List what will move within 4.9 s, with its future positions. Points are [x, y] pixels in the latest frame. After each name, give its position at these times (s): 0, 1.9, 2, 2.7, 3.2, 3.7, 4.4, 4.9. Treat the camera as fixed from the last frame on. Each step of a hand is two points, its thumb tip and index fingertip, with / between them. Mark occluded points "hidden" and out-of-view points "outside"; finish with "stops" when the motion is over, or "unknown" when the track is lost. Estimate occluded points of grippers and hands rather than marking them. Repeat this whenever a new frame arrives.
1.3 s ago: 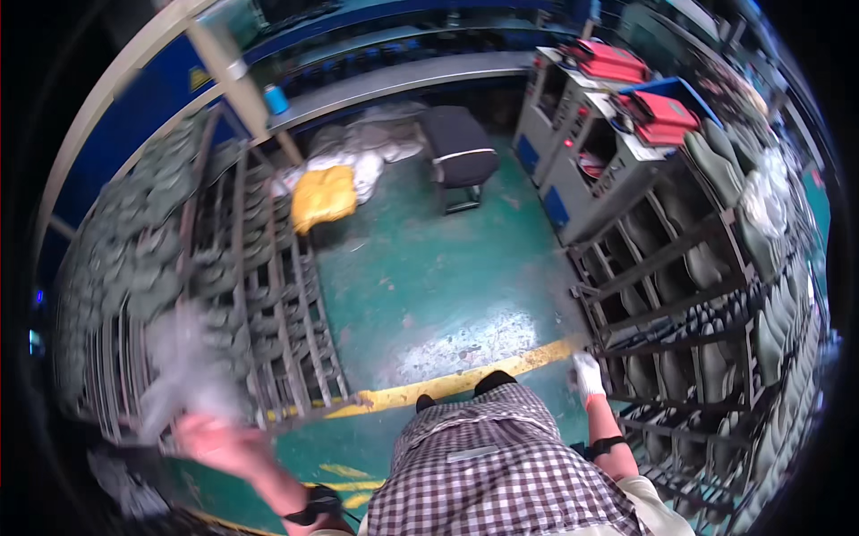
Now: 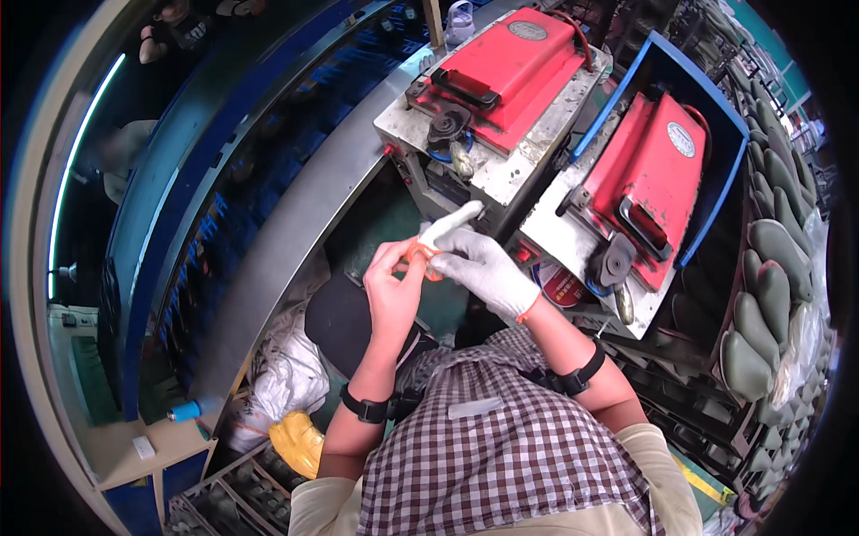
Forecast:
red press lid with black handle: [505, 70] [510, 76] [512, 76] [520, 22] outside stops
metal latch with taped lever: [454, 141] [448, 159] [443, 156] [416, 142] stops
black shoe on green last: hidden hidden hidden hidden [373, 80] [350, 71] hidden hidden
black shoe on green last: hidden hidden hidden hidden hidden hidden [327, 108] [496, 61]
left hand: [416, 251]/[418, 239] [491, 123]/[484, 114] [493, 129]/[482, 123] unknown
right hand: [432, 261]/[424, 253] [442, 186]/[449, 196] [409, 184]/[404, 193] [491, 85]/[513, 74] [428, 118]/[446, 101] [444, 134]/[452, 122] [419, 118]/[426, 104] [478, 64]/[510, 50]

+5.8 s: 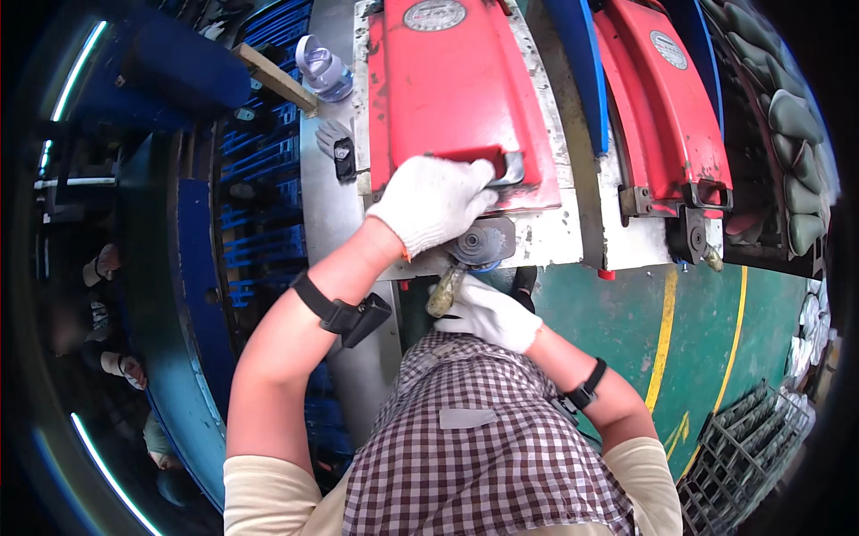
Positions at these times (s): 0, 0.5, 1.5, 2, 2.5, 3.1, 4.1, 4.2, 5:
red press lid with black handle: [454, 94] [456, 85] [493, 104] stops
red press lid with black handle: [667, 107] [667, 107] [773, 122] [692, 28] [692, 28] [692, 28] [692, 28] [692, 28] [772, 127]
metal latch with taped lever: [463, 268] [504, 251] stops
black shoe on green last: hidden hidden [663, 146] [460, 223] [260, 229] [262, 217] hidden hidden hidden
black shoe on green last: hidden hidden hidden hidden [257, 294] [268, 293] [697, 128] [692, 120] hidden
left hand: [490, 197]/[473, 184] [493, 180]/[490, 170] unknown
right hand: [468, 289]/[438, 278] [615, 250]/[618, 233] [670, 136]/[680, 122] [544, 287]/[519, 239] [519, 268]/[507, 242] [523, 258]/[510, 234] [687, 149]/[699, 115] [683, 138]/[696, 107] [719, 201]/[721, 193]

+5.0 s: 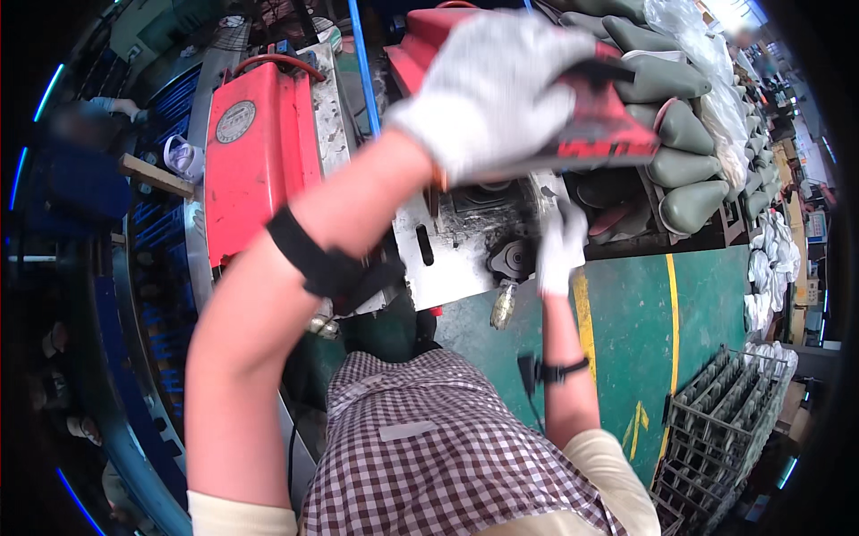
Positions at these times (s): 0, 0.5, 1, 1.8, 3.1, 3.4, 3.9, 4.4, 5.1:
red press lid with black handle: [258, 161] [258, 161] [258, 161] [258, 161] [288, 179] [292, 182] [286, 178] [277, 164] [274, 158]
red press lid with black handle: [564, 100] [478, 121] [464, 116] [470, 130] stops
metal latch with taped lever: [322, 324] [322, 324] [322, 324] [300, 306] [308, 307] [305, 307] [296, 308] [289, 308] [286, 299]
metal latch with taped lever: [509, 281] [512, 281] [545, 261] [525, 261] stops
left hand: [554, 103]/[579, 45] [491, 237]/[519, 224] [473, 264]/[486, 235] [242, 314]/[235, 299] [297, 268]/[286, 262] [298, 270]/[291, 263] [298, 270]/[283, 267] [293, 269]/[280, 263] [289, 267]/[277, 262]
right hand: [545, 211]/[554, 199] [528, 299]/[504, 297] [576, 284]/[556, 283] [309, 322]/[317, 307] [312, 316]/[324, 301] [310, 317]/[323, 300] [306, 318]/[320, 304] [298, 318]/[312, 301] [294, 316]/[311, 313]

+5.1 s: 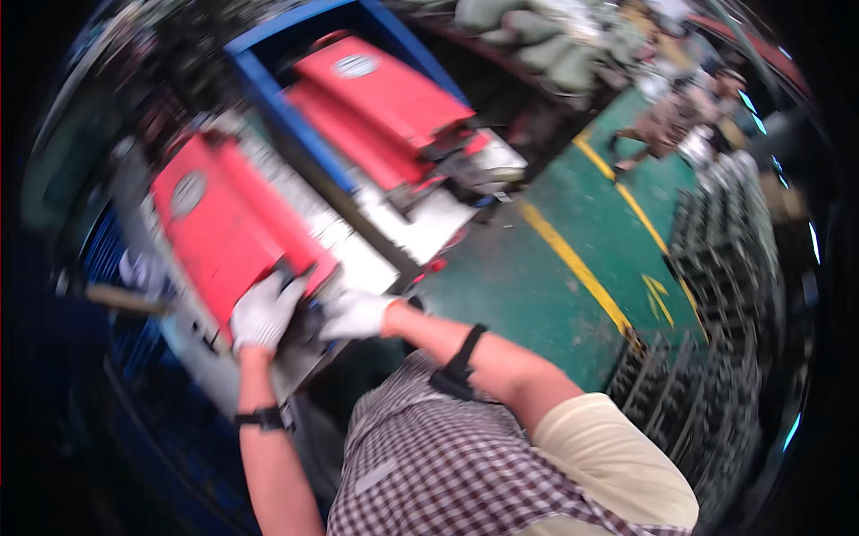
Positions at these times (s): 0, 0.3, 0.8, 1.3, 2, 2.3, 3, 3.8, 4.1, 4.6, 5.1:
red press lid with black handle: [228, 228] [229, 222] [235, 221] [244, 212] [229, 201] [262, 159] [255, 98] stops
metal latch with taped lever: [311, 319] [311, 324] [319, 319] [322, 325] [309, 352] stops
black shoe on green last: hidden hidden hidden hidden hidden [238, 272] [231, 400] [192, 433] [192, 433] hidden hidden
black shoe on green last: hidden hidden hidden hidden hidden hidden [255, 503] [255, 503] [246, 489] [225, 423] [218, 240]
left hand: [301, 283]/[285, 292] [297, 283]/[278, 289] [305, 280]/[292, 290] [309, 278]/[297, 282] [266, 256]/[253, 256] [168, 197]/[146, 163] [220, 427]/[222, 393] [226, 466]/[234, 463] [243, 502]/[246, 494] [243, 450]/[245, 416] [76, 355]/[32, 334]
right hand: [326, 334]/[337, 327] [323, 332]/[337, 322] [330, 332]/[333, 327] [332, 328]/[348, 322] [331, 381]/[347, 378] [243, 283]/[239, 239] [272, 374]/[247, 338] [312, 306]/[302, 298] [310, 306]/[303, 298] [277, 402]/[239, 363] [237, 279]/[221, 240]

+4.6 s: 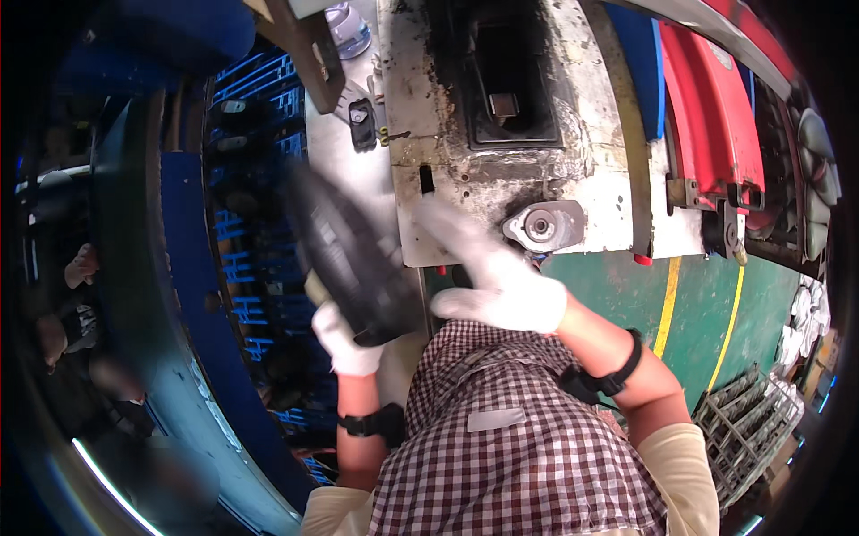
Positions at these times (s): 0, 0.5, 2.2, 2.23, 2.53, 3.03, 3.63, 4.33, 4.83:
red press lid with black handle: [725, 27] [725, 27] [558, 52] [564, 45] [653, 72] [616, 33] [615, 35] [600, 110] [598, 89]
metal latch with taped lever: [537, 234] [537, 234] [537, 234] [537, 234] [537, 234] [537, 234] [537, 234] [537, 234] [524, 259]
black shoe on green last: [349, 257] [515, 48] hidden hidden hidden [490, 102] [519, 92] hidden hidden
right hand: [449, 281]/[437, 201] [478, 100]/[491, 48] [542, 286]/[544, 281] [558, 279]/[559, 276] [498, 121]/[521, 88] [502, 111]/[488, 64] [515, 103]/[510, 52] [585, 141]/[590, 116] [514, 267]/[474, 259]

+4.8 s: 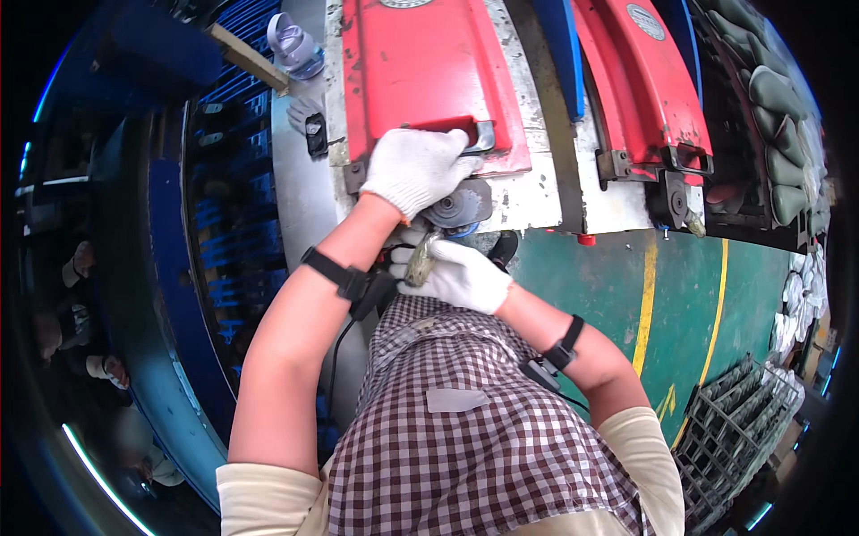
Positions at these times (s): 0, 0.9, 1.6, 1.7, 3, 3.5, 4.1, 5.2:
red press lid with black handle: [427, 67] [452, 88] stops
red press lid with black handle: [647, 80] [670, 72] [766, 71] [757, 48] hidden hidden hidden [754, 43]
metal latch with taped lever: [436, 234] [460, 206] stops
metal latch with taped lever: [683, 210] [664, 223] [665, 213] stops
black shoe on green last: hidden hidden [627, 109] [630, 126] [229, 224] [229, 224] hidden hidden
black shoe on green last: hidden hidden hidden hidden [239, 336] [253, 324] [269, 292] [641, 83]
left hand: [478, 163]/[446, 157] [672, 187]/[696, 170] unknown
right hand: [432, 244]/[401, 241] [651, 253]/[648, 253] [673, 102]/[667, 96] [677, 120]/[662, 111] [511, 224]/[502, 197] [510, 219]/[508, 193] [479, 216]/[481, 196] [632, 114]/[645, 81]

